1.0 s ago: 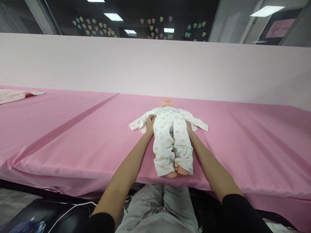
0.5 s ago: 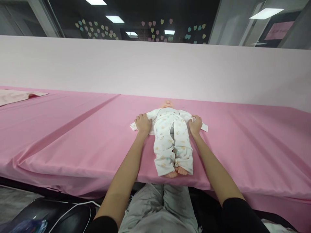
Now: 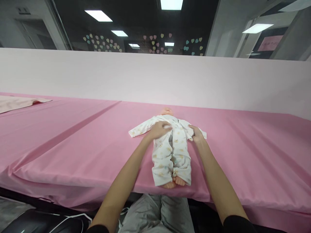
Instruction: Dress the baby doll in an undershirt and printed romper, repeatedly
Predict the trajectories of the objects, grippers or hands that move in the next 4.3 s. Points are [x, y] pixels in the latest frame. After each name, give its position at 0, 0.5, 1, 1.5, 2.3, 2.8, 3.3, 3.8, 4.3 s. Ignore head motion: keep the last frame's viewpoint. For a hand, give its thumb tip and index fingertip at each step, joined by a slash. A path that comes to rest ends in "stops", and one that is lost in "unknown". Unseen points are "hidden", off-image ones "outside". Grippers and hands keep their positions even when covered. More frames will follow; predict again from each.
left hand: [170, 127]/[170, 125] [177, 139]/[177, 137] [171, 128]/[169, 135] [161, 118]/[163, 118] [167, 116]/[167, 114] [167, 118]/[169, 116] stops

